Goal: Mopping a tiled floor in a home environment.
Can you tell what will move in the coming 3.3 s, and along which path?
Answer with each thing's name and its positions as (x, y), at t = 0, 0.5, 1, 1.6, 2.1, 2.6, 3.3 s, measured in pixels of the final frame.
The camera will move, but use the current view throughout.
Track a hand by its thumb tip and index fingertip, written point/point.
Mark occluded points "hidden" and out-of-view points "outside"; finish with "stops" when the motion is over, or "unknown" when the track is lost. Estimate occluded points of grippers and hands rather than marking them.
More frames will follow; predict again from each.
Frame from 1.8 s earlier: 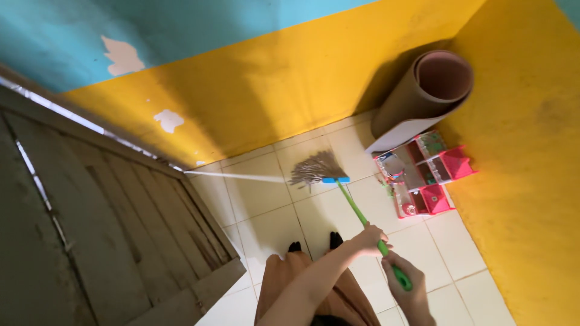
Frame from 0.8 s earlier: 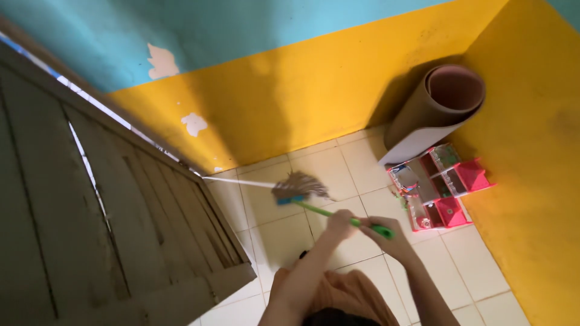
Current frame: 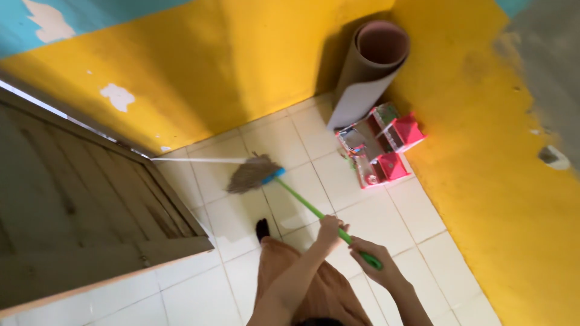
string mop with green handle: (301, 199) (340, 170) (298, 144) (309, 130) (372, 159) (422, 204) (478, 281)
left hand: (346, 225)/(342, 227) (373, 211)/(368, 214) (332, 175)/(330, 176) (334, 170)/(330, 174) (377, 210)/(370, 209) (411, 255)/(403, 249) (426, 318)/(429, 308)
right hand: (351, 253)/(349, 248) (368, 218)/(369, 214) (321, 169)/(321, 166) (322, 163)/(321, 161) (366, 195)/(367, 195) (421, 270)/(425, 269) outside

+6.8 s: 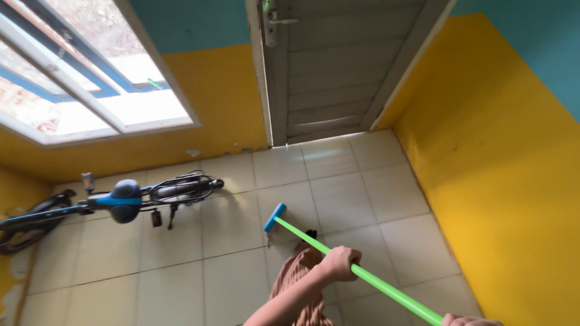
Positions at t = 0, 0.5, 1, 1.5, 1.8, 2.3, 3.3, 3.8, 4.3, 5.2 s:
string mop with green handle: (308, 239) (313, 174) (319, 175) (404, 164) (431, 168) (417, 178) (316, 203) (413, 199) (459, 218) (341, 226)
left hand: (356, 268)/(352, 265) (364, 199)/(358, 193) (350, 193)/(343, 189) (441, 193)/(434, 185) (468, 207)/(461, 201) (465, 210)/(451, 214) (351, 215)/(345, 217) (450, 233)/(442, 232) (487, 263)/(482, 258) (377, 231)/(372, 229)

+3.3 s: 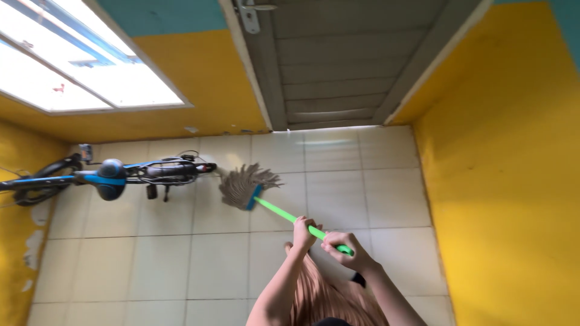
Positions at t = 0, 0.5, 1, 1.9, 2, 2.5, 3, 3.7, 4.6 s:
string mop with green handle: (279, 212) (389, 224) (437, 253) (302, 241) (284, 246) (228, 261) (308, 260) (398, 280) (230, 281)
left hand: (321, 226)/(315, 227) (425, 265)/(417, 263) (459, 305)/(455, 298) (344, 249)/(341, 245) (327, 252)/(324, 249) (273, 267)/(265, 269) (351, 278)/(344, 281) (432, 325)/(424, 320) (276, 284)/(271, 287)
right hand: (326, 247)/(327, 247) (438, 292)/(438, 290) outside (356, 261)/(354, 271) (335, 265)/(332, 273) (263, 312)/(268, 315) outside outside outside

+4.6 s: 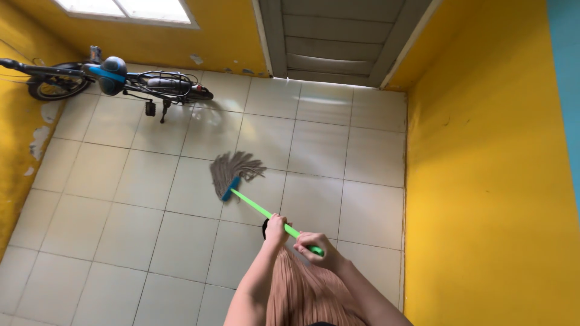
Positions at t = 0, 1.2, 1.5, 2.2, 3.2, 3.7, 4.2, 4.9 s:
string mop with green handle: (255, 206) (404, 248) (338, 223) (229, 226) (377, 263) (274, 244) (265, 238) (400, 258)
left hand: (293, 224)/(287, 225) (436, 291)/(431, 286) (383, 248)/(380, 247) (275, 243)/(267, 242) (408, 310)/(401, 304) (317, 259)/(312, 258) (306, 255)/(303, 255) (426, 308)/(414, 299)
right hand: (300, 247)/(299, 249) (477, 305)/(468, 308) (417, 257)/(411, 263) (264, 269)/(270, 273) outside (331, 277)/(327, 279) (313, 298)/(315, 305) outside

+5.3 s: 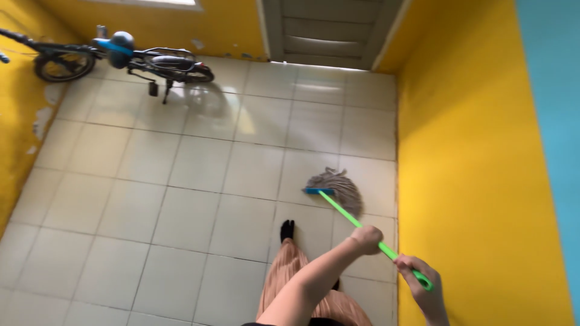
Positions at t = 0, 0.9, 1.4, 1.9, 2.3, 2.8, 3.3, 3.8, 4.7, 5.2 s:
string mop with green handle: (345, 214) (265, 180) (369, 206) (351, 182) (289, 146) (305, 126) (394, 138) (383, 133) (313, 97) (402, 110)
left hand: (380, 249)/(376, 247) (305, 205)/(303, 207) (390, 253)/(383, 251) (385, 230)/(378, 228) (328, 174)/(322, 175) (347, 157)/(338, 157) (435, 179)/(422, 178) (417, 171)/(412, 170) (342, 125)/(334, 117) (432, 157)/(421, 145)
right hand: (402, 265)/(401, 267) (300, 230)/(302, 233) (382, 265)/(382, 265) (396, 237)/(392, 237) (338, 173)/(336, 176) (358, 153)/(357, 154) (439, 179)/(437, 178) (441, 164)/(435, 164) (354, 120)/(354, 118) (438, 152)/(440, 147)

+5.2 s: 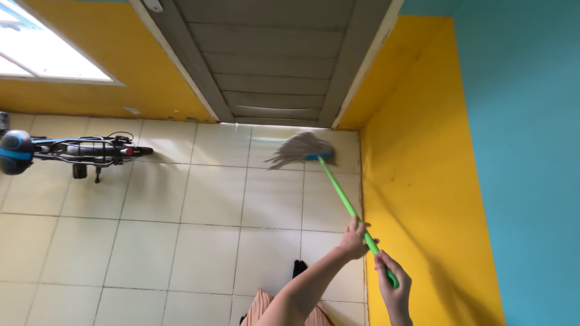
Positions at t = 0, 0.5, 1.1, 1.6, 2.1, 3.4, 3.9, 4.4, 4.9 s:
string mop with green handle: (341, 193) (342, 245) (229, 234) (230, 253) (334, 295) (177, 310) outside outside outside
left hand: (378, 244)/(368, 225) (371, 295)/(368, 291) (274, 257)/(269, 255) (282, 272)/(275, 272) outside (229, 321)/(218, 318) outside outside outside
right hand: (376, 263)/(378, 254) (388, 321)/(388, 315) (273, 280)/(272, 280) (273, 313)/(273, 312) outside outside outside outside outside

